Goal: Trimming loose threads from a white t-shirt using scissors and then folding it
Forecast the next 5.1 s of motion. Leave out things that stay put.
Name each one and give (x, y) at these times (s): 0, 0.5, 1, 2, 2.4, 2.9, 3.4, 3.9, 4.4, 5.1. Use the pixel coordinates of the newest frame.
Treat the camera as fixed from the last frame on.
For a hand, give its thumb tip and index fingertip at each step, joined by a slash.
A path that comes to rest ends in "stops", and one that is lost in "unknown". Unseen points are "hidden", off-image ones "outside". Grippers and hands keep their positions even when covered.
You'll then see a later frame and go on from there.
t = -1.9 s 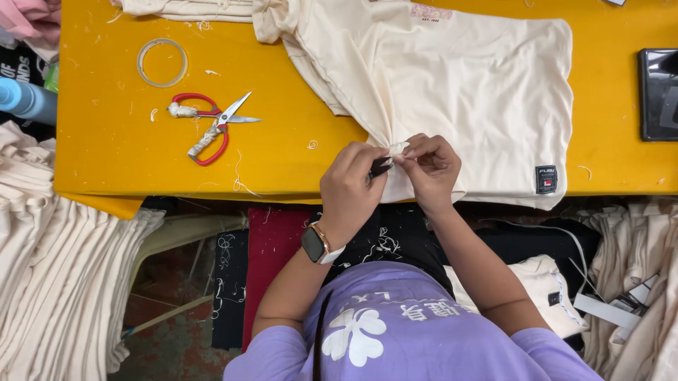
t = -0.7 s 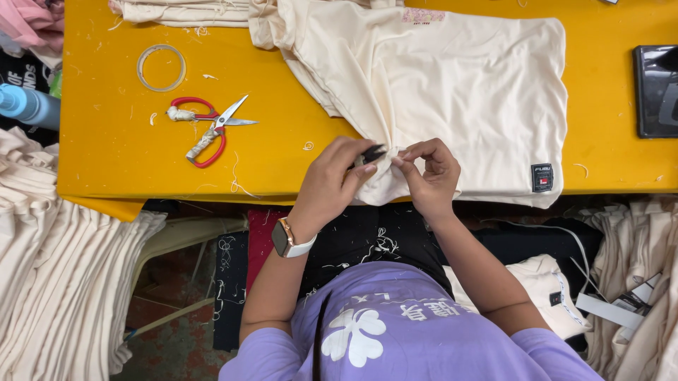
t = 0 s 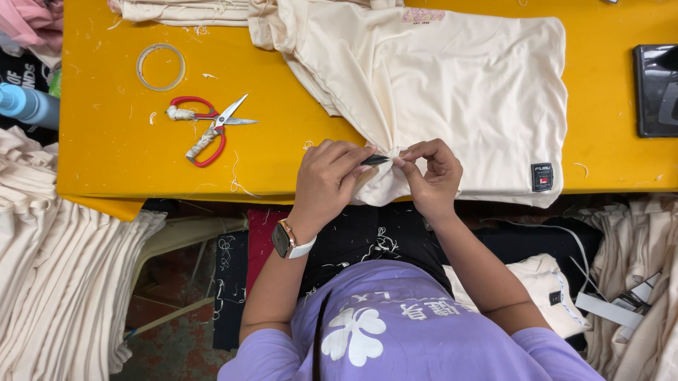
left hand: (368, 166)/(376, 152) (370, 166)/(373, 147) (374, 169)/(376, 152) (381, 161)/(388, 156) (370, 166)/(380, 155) (374, 165)/(379, 156) (375, 171)/(368, 150) (383, 174)/(371, 154) (354, 167)/(366, 153) (373, 173)/(370, 152)
right hand: (396, 156)/(409, 159) (391, 160)/(407, 166) (392, 161)/(406, 168) (410, 153)/(410, 160) (402, 158)/(404, 163) (395, 157)/(398, 160) (395, 161)/(397, 167) (394, 165)/(397, 171) stops

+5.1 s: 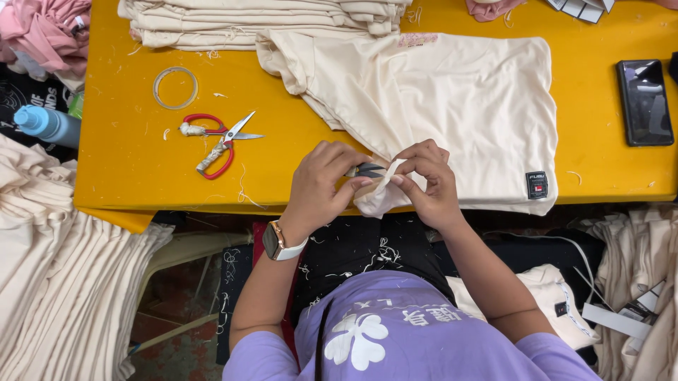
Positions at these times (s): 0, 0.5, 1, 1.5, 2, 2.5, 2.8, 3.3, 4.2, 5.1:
black thread snips: (366, 169) (368, 170) (377, 176) (377, 189) (367, 172) (365, 176) (365, 176) (366, 173) (375, 182) (254, 153)
left hand: (372, 180)/(368, 161) (372, 176)/(369, 161) (365, 179)/(374, 165) (368, 182)/(369, 173) (373, 178)/(366, 164) (372, 183)/(365, 168) (370, 182)/(366, 169) (389, 185)/(382, 165) (375, 185)/(380, 174) (378, 206)/(370, 172)
right hand: (390, 175)/(394, 181) (389, 175)/(394, 182) (387, 175)/(392, 179) (384, 175)/(391, 180) (387, 175)/(392, 182) (388, 173)/(395, 181) (390, 173)/(396, 181) (388, 173)/(394, 180) (390, 173)/(393, 180) (401, 190)/(400, 183)

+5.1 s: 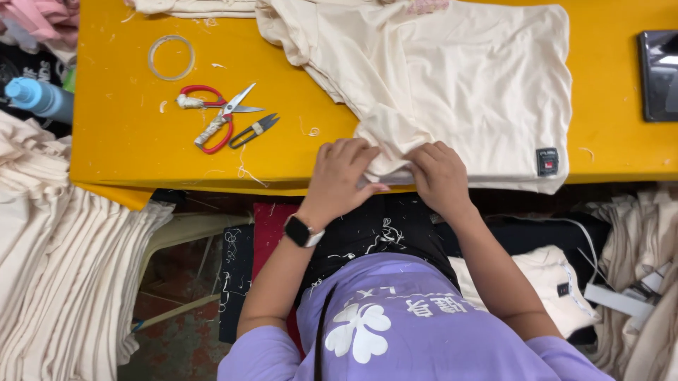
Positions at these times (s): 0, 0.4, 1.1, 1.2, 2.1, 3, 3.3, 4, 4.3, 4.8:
cream white t-shirt: (440, 87) (425, 107) (422, 104) (421, 108) (435, 97) (443, 90) (436, 109) (428, 87) (428, 87) (442, 57)
left hand: (381, 180)/(373, 145) (240, 156)/(233, 151) (250, 156)/(258, 148) (258, 151)/(262, 147) (218, 147)/(223, 127) (269, 162)/(268, 114) (290, 181)/(313, 141) (265, 131)/(245, 105) (264, 128)/(253, 100) (288, 70)/(265, 30)
right hand: (405, 165)/(405, 157) (551, 157)/(589, 159) (559, 183)/(560, 176) (576, 190)/(567, 182) (645, 174)/(629, 150) (654, 145)/(627, 114) (655, 146)/(638, 135) outside/(642, 177) (674, 145)/(632, 167) (560, 155)/(607, 117)

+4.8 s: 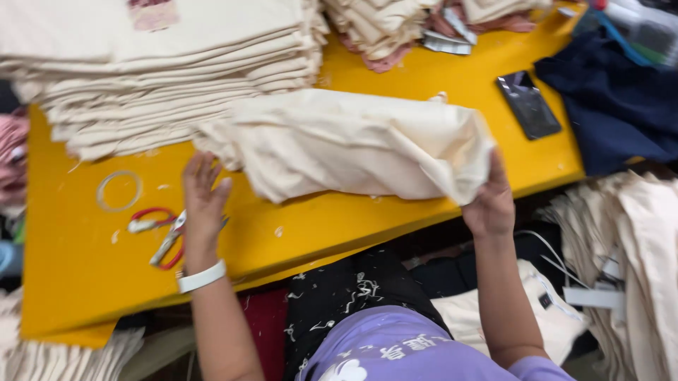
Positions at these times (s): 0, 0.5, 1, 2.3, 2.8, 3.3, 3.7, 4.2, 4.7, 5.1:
cream white t-shirt: (350, 143) (339, 149) (339, 149) (340, 147) (339, 149) stops
red-handled scissors: (175, 224) (175, 224) (169, 230) (358, 214) (342, 231) (362, 236) (362, 238) (333, 220) (348, 218) (351, 214)
left hand: (224, 183)/(198, 158) (149, 243)/(152, 221) (154, 228)/(150, 222) (384, 215)/(362, 211) (346, 251)/(338, 231) (359, 262)/(356, 243) (363, 263)/(363, 245) (366, 225)/(348, 210) (363, 223)/(352, 216) (358, 223)/(350, 211)

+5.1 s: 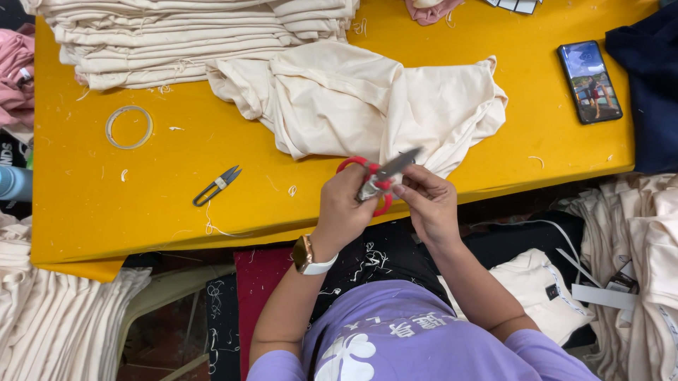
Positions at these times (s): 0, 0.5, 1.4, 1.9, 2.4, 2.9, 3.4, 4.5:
red-handled scissors: (376, 179) (377, 170) (354, 174) (360, 182) (345, 196) (346, 203) (357, 187) (341, 225)
left hand: (382, 189)/(376, 175) (380, 185)/(374, 178) (383, 189)/(375, 175) (378, 197)/(370, 185) (339, 207)/(337, 190) (322, 221)/(334, 199) (388, 202)/(367, 190) (356, 236)/(349, 229)
right hand: (394, 190)/(402, 164) (393, 192)/(400, 167) (393, 193)/(400, 166) (391, 195)/(399, 168) (395, 195)/(403, 166) (394, 197)/(403, 167) (387, 198)/(395, 165) (386, 175)/(390, 143)

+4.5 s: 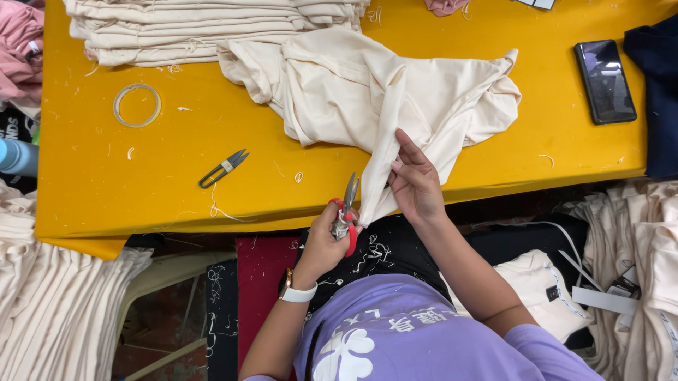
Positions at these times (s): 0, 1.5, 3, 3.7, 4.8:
red-handled scissors: (345, 215) (371, 206) (344, 185) (331, 210) (353, 208)
left hand: (360, 227)/(353, 219) (364, 235)/(364, 217) (372, 197)/(357, 185) (352, 224)/(341, 209) (351, 235)/(347, 222)
right hand: (393, 167)/(399, 135) (394, 182)/(407, 152) (384, 192)/(381, 156) (361, 176)/(363, 141) (373, 182)/(382, 149)

